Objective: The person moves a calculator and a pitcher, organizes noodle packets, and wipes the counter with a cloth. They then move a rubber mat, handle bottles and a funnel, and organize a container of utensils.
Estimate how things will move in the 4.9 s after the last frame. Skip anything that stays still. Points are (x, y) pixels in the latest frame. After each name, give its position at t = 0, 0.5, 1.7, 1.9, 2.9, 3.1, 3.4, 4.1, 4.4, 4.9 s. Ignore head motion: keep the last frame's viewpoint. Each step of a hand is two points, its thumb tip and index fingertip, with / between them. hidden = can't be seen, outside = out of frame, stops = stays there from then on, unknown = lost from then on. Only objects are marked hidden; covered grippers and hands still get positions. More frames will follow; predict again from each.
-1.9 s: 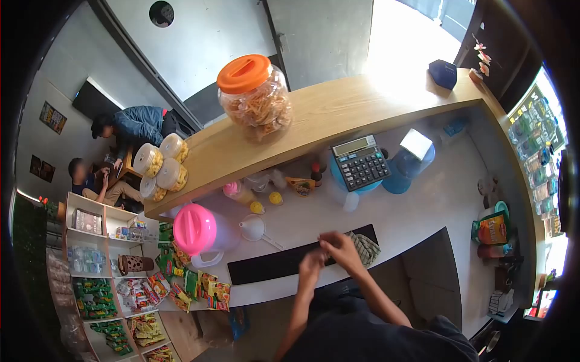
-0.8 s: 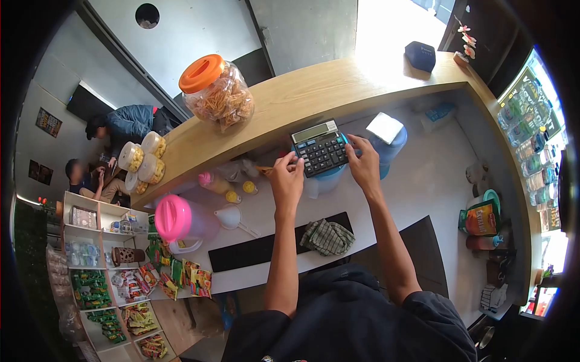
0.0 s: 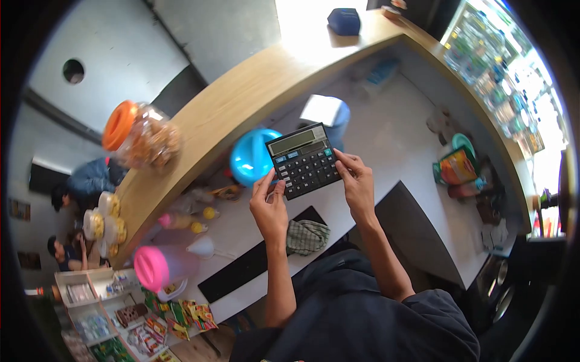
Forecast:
black calculator: (304, 161) (420, 186) stops
pitcher with blue lid: (255, 160) (255, 160) (255, 160) (255, 160) (270, 169) (273, 171) (281, 175) (410, 130) (423, 109) (430, 108)
left hand: (282, 180)/(273, 168) (407, 178)/(411, 170) (374, 192)/(373, 187) (311, 209)/(312, 204) (275, 203)/(246, 172) (278, 208)/(248, 166) (293, 206)/(259, 169) (417, 154)/(399, 111) (427, 128)/(418, 90) (434, 124)/(428, 88)
right hand: (336, 162)/(334, 150) (426, 203)/(429, 199) (423, 199)/(425, 195) (390, 189)/(390, 184) (286, 192)/(287, 196) (291, 196)/(301, 180) (306, 205)/(310, 179) (433, 162)/(437, 142) (439, 134)/(444, 122) (444, 129)/(450, 120)

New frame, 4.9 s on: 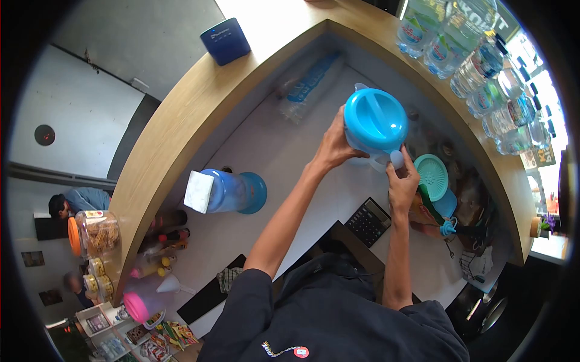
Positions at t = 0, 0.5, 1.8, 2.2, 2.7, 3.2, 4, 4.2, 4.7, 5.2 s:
blue dispenser with white top: (225, 192) (225, 192) (242, 168) (292, 123) (308, 118) (312, 120) stops
yellow sauce packet: (172, 246) (172, 246) (172, 246) (172, 246) (172, 246) (172, 246) (172, 246) (171, 247) (169, 245) (188, 235)
small dark bottle with red cap: (175, 235) (175, 235) (175, 235) (175, 235) (175, 235) (175, 235) (175, 235) (173, 233) (176, 238) (198, 232)
left hand: (370, 159)/(357, 103) (319, 198)/(311, 180) (254, 194)/(237, 170) (293, 154)/(280, 121) (305, 148)/(293, 114) (296, 159)/(284, 144) (183, 250)/(175, 252) (176, 245)/(167, 253) (176, 250)/(167, 249) (191, 248)/(190, 244)
right hand: (388, 162)/(402, 144) (375, 178)/(390, 159) (253, 193)/(257, 154) (291, 152)/(306, 116) (304, 146)/(321, 114) (313, 159)/(328, 140) (186, 238)/(181, 224) (173, 239)/(169, 228) (173, 245)/(172, 239) (193, 238)/(192, 233)

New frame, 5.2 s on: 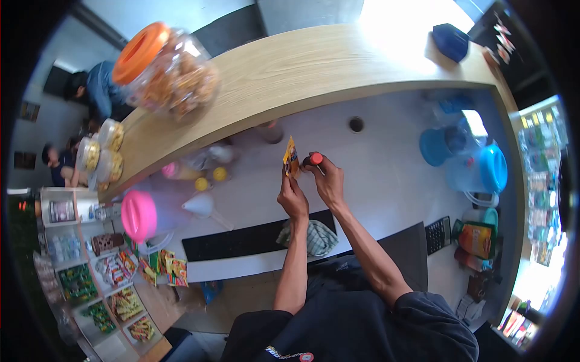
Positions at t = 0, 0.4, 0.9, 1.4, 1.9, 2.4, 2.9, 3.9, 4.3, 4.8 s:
yellow sauce packet: (291, 158) (407, 165) (448, 179) stops
small dark bottle with red cap: (313, 162) (422, 177) (457, 199) stops
grey-brown squeeze bottle with pink cap: (270, 132) (270, 132) (270, 132) (270, 132) (270, 132) (270, 132) (271, 128) (441, 194) (457, 209) (457, 211)
left hand: (290, 175)/(288, 170) (395, 178)/(398, 166) (443, 182)/(442, 176) (447, 192)/(451, 181) (408, 181)/(407, 173) (279, 159)/(266, 152) (277, 129)/(263, 115) (448, 209)/(444, 181) (460, 222)/(461, 198) (458, 222)/(461, 199)
right hand: (309, 166)/(311, 159) (423, 177)/(427, 172) (459, 196)/(465, 194) (461, 197)/(466, 195) (445, 204)/(452, 200) (312, 162)/(317, 142) (269, 134)/(273, 114) (434, 200)/(453, 188) (452, 214)/(466, 206) (448, 216)/(462, 208)

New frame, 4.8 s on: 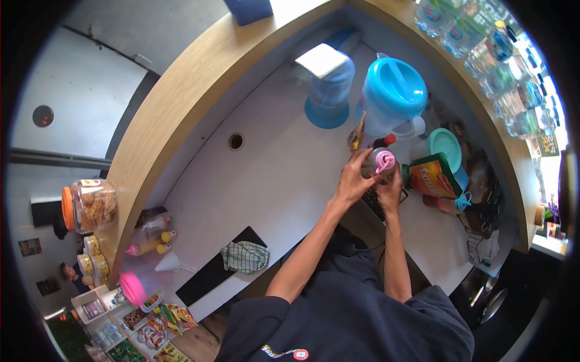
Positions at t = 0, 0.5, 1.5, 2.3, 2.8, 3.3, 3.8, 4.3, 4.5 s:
small shaker with yellow lid: (168, 236) (168, 236) (170, 234) (181, 228) (279, 176) (328, 150) (329, 149) stops
white shaker in clear plastic bag: (156, 223) (156, 223) (158, 224) (170, 216) (284, 164) (339, 146) (340, 145) (337, 141) (337, 141)
left hand: (381, 178)/(371, 150) (298, 198)/(292, 185) (174, 234)/(164, 236) (186, 229)/(177, 226) (284, 184)/(273, 171) (333, 154)/(327, 144) (332, 157)/(326, 144) (259, 195)/(258, 187) (209, 225)/(211, 219)
right hand: (370, 175)/(386, 156) (344, 196)/(349, 192) (164, 229)/(159, 214) (177, 221)/(177, 206) (289, 176)/(301, 160) (340, 161)/(354, 148) (337, 165)/(354, 152) (307, 190)/(314, 176) (261, 201)/(265, 187)

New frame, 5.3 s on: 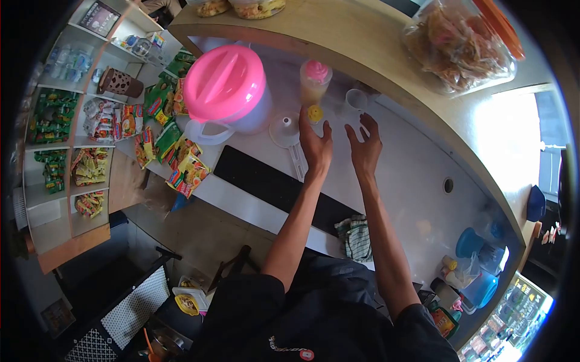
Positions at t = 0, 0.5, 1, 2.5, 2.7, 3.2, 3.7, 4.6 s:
small shaker with yellow lid: (314, 114) (320, 116) (362, 140) (440, 273) stops
small clear measuring cup: (357, 100) (352, 102) (390, 139) (443, 288) stops
left hand: (326, 123)/(303, 106) (327, 121)/(313, 106) (367, 147)/(360, 128) (437, 278)/(448, 270) (436, 278)/(448, 270) (430, 277)/(442, 263) (405, 220)/(405, 210) (331, 90)/(304, 66)
right hand: (347, 126)/(363, 115) (341, 111)/(358, 106) (374, 146)/(392, 140) (436, 281)/(443, 286) (434, 280)/(442, 285) (424, 284)/(427, 286) (415, 245)/(416, 241) (357, 90)/(378, 84)

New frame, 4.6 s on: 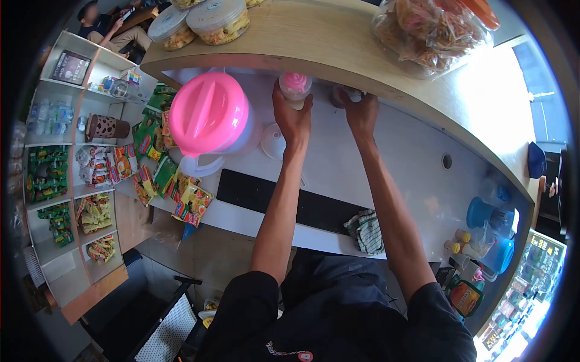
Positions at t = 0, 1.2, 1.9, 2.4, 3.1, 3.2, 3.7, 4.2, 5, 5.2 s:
cream squeeze bottle with pink cap: (295, 89) (399, 151) (479, 218) (475, 215) stops
dark brown squeeze bottle with pink cap: (344, 95) (420, 164) (479, 233) (474, 232) stops
left hand: (312, 96)/(281, 78) (413, 171)/(407, 144) (482, 233)/(489, 216) (479, 231)/(483, 213) (476, 229)/(483, 212) (476, 228)/(483, 212) (466, 228)/(465, 216) (378, 229)/(378, 222) (274, 165)/(259, 156) (286, 154)/(264, 138)
right hand: (338, 89)/(357, 79) (417, 176)/(441, 165) (481, 235)/(490, 238) (477, 235)/(486, 238) (474, 236)/(484, 238) (474, 236)/(485, 238) (472, 247)/(481, 247) (441, 229)/(447, 217) (289, 176)/(297, 160) (291, 173)/(298, 160)

